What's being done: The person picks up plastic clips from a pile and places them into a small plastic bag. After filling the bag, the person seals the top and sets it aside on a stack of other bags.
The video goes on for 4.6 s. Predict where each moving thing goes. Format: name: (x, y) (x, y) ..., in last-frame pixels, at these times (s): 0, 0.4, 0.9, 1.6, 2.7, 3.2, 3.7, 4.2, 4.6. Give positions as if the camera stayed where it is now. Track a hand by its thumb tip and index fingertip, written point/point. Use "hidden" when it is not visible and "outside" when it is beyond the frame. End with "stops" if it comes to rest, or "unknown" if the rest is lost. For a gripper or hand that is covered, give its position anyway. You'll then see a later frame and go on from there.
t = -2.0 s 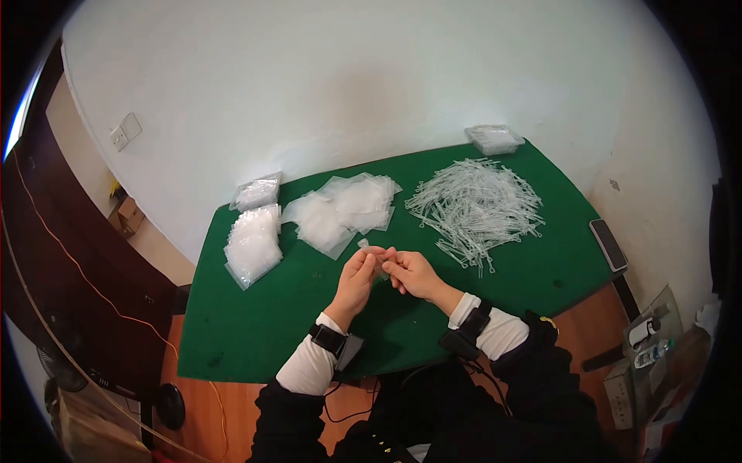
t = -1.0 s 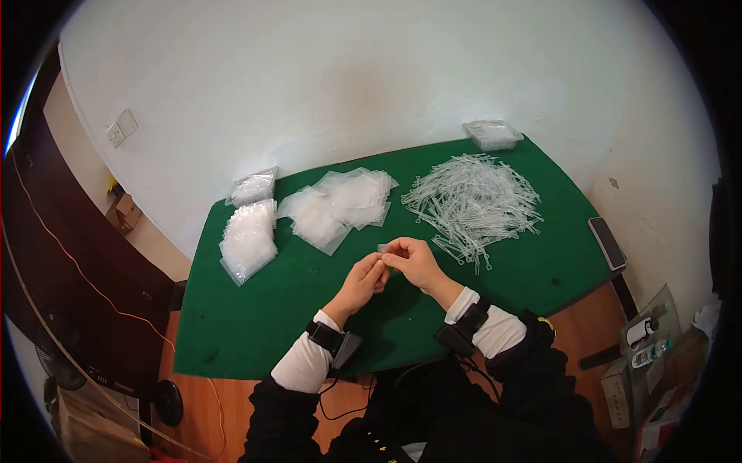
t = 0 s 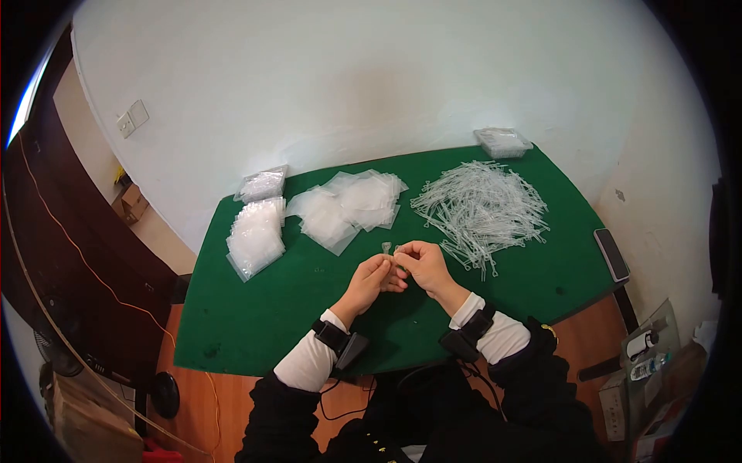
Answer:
left hand: (387, 260)/(399, 265) (388, 261)/(401, 265) (390, 263)/(403, 266) (394, 271)/(397, 270) (395, 273)/(396, 271) (396, 275)/(394, 276) (394, 276)/(393, 273) (395, 275)/(399, 271) (393, 270)/(400, 270)
right hand: (397, 255)/(396, 255) (396, 258)/(394, 257) (395, 257)/(394, 255) (392, 266)/(393, 263) (390, 267)/(395, 264) (390, 268)/(393, 266) (388, 268)/(391, 266) (391, 262)/(394, 261) (392, 262)/(392, 252)

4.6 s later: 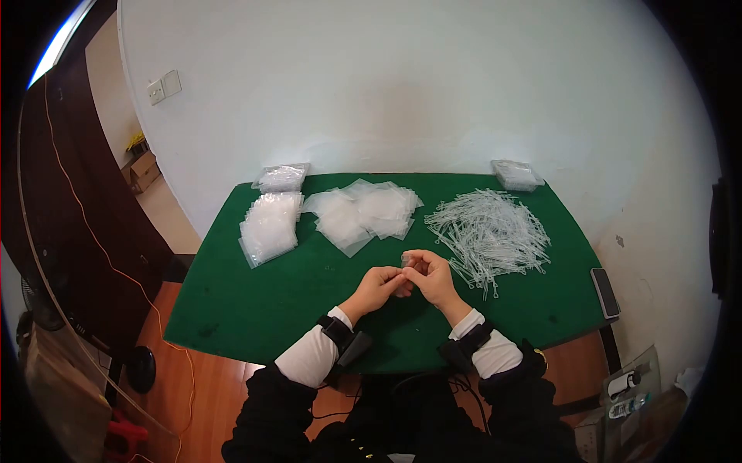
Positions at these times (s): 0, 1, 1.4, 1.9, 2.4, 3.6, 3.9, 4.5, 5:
right hand: (406, 269)/(406, 260) (410, 266)/(410, 261) (411, 266)/(411, 262) (408, 269)/(409, 268) (408, 270)/(414, 273) (404, 277)/(402, 275) stops

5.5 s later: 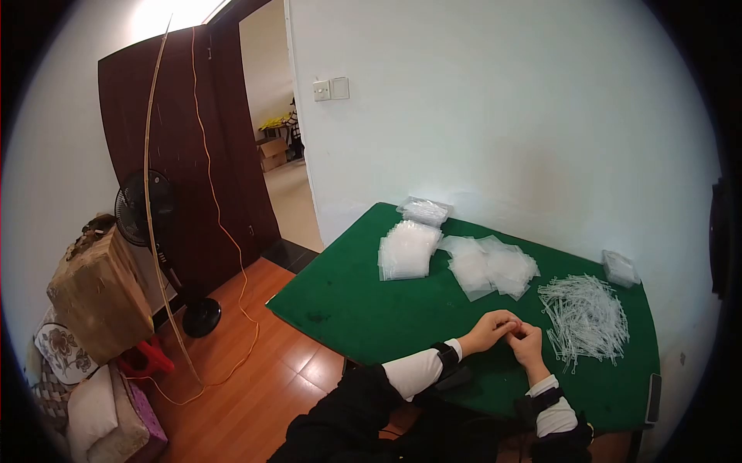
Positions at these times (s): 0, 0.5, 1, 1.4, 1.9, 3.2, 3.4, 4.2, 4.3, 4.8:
bundle of clear plastic clips: (514, 329) (511, 326) (508, 320) (504, 317) (508, 319) (512, 332) (512, 333) (490, 308) (491, 310) (501, 314)
left hand: (514, 325)/(516, 326) (511, 315)/(515, 317) (510, 315)/(515, 320) (506, 306)/(512, 311) (509, 308)/(516, 316) (514, 327)/(515, 338) (514, 329)/(515, 341) (494, 300)/(499, 305) (495, 300)/(500, 307) (503, 308)/(508, 314)
right hand: (505, 332)/(509, 336) (504, 336)/(508, 335) (504, 335)/(507, 333) (508, 332)/(504, 329) (508, 334)/(505, 332) (520, 322)/(519, 317) (519, 326)/(518, 320) (563, 324)/(565, 324) (564, 326)/(565, 326) (557, 332)/(560, 332)

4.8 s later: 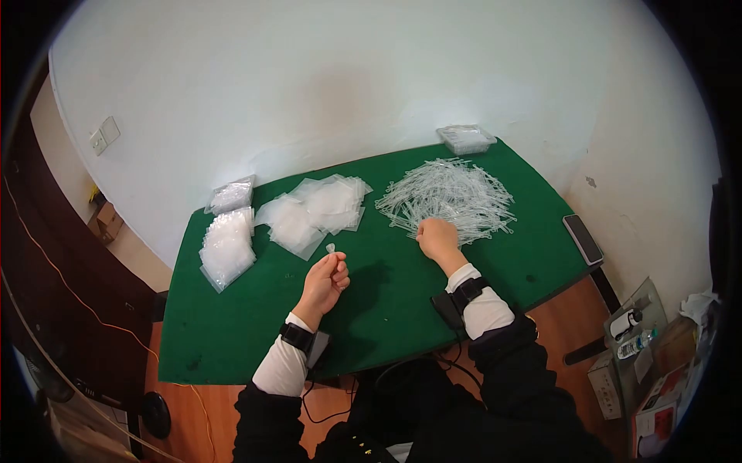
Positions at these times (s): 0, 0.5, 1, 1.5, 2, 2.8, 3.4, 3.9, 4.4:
bundle of clear plastic clips: (334, 262) (324, 259) (328, 258) (360, 274) stops
clear plastic clip: hidden (394, 229) (365, 273) (366, 269) hidden hidden hidden hidden hidden
left hand: (332, 254)/(342, 257) (320, 251)/(329, 255) (327, 253)/(338, 255) (361, 271)/(373, 277) (362, 272)/(375, 277) (365, 271)/(376, 272) (368, 274)/(381, 276) (369, 274)/(384, 274) (365, 270)/(381, 267)
right hand: (420, 238)/(423, 235) (394, 233)/(397, 232) (375, 265)/(373, 267) (374, 268)/(372, 261) (373, 262)/(373, 254) (373, 260)/(372, 251) (367, 265)/(366, 258) stops

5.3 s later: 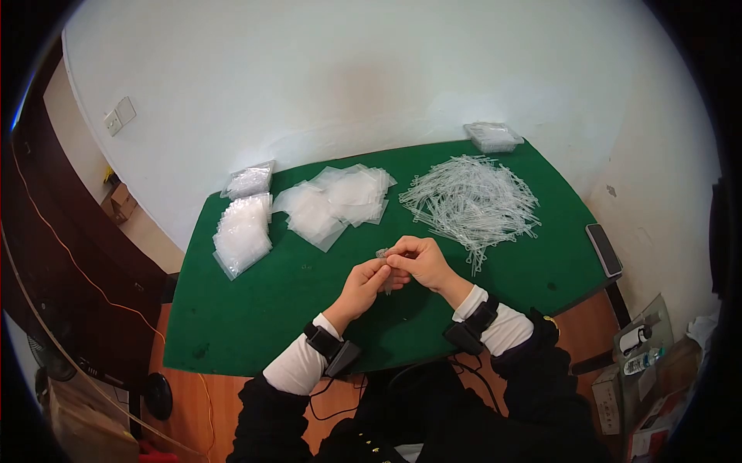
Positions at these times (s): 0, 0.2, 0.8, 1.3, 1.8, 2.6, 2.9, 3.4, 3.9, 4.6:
bundle of clear plastic clips: (385, 271) (384, 270) (384, 266) (382, 269) (352, 256) (354, 255) (351, 252) (357, 252) (370, 254) (371, 257)
clear plastic clip: hidden hidden hidden hidden hidden (433, 231) (430, 234) (380, 242) (375, 254) hidden
left hand: (387, 266)/(402, 264) (386, 265)/(401, 264) (388, 267)/(402, 267) (387, 267)/(394, 268) (351, 245)/(360, 249) (354, 249)/(365, 250) (351, 247)/(362, 247) (358, 246)/(369, 245) (369, 252)/(383, 251) (375, 257)/(386, 256)
right hand: (391, 259)/(388, 257) (391, 258)/(389, 256) (390, 261)/(388, 257) (406, 242)/(402, 234) (446, 235)/(447, 234) (445, 233)/(447, 233) (444, 234)/(446, 233) (389, 256)/(390, 263) (386, 260)/(384, 268) (384, 265)/(375, 264)

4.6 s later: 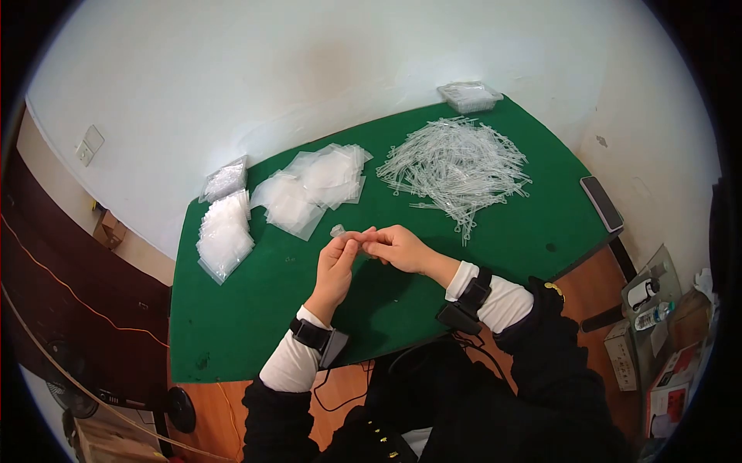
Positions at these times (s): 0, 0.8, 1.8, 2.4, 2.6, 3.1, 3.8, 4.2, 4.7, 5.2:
bundle of clear plastic clips: (350, 241) (307, 243) (326, 240) (332, 240) (337, 238) (332, 240) (342, 240) (348, 240) (352, 241) (340, 239)
clear plastic clip: hidden hidden (400, 208) (393, 219) (379, 232) (356, 262) (349, 233) hidden hidden hidden
left hand: (353, 241)/(366, 237) (303, 234)/(311, 232) (327, 233)/(337, 235) (333, 234)/(343, 235) (338, 234)/(349, 236) (330, 232)/(342, 234) (337, 234)/(352, 232) (343, 236)/(358, 234) (348, 238)/(362, 240) (337, 234)/(349, 235)
right hand: (365, 248)/(357, 247) (407, 212)/(406, 212) (405, 207)/(407, 207) (395, 212)/(391, 200) (391, 210)/(389, 205) (368, 262)/(375, 263) (364, 251)/(365, 258) (365, 252)/(363, 258) (364, 255)/(361, 260) (368, 249)/(370, 255)

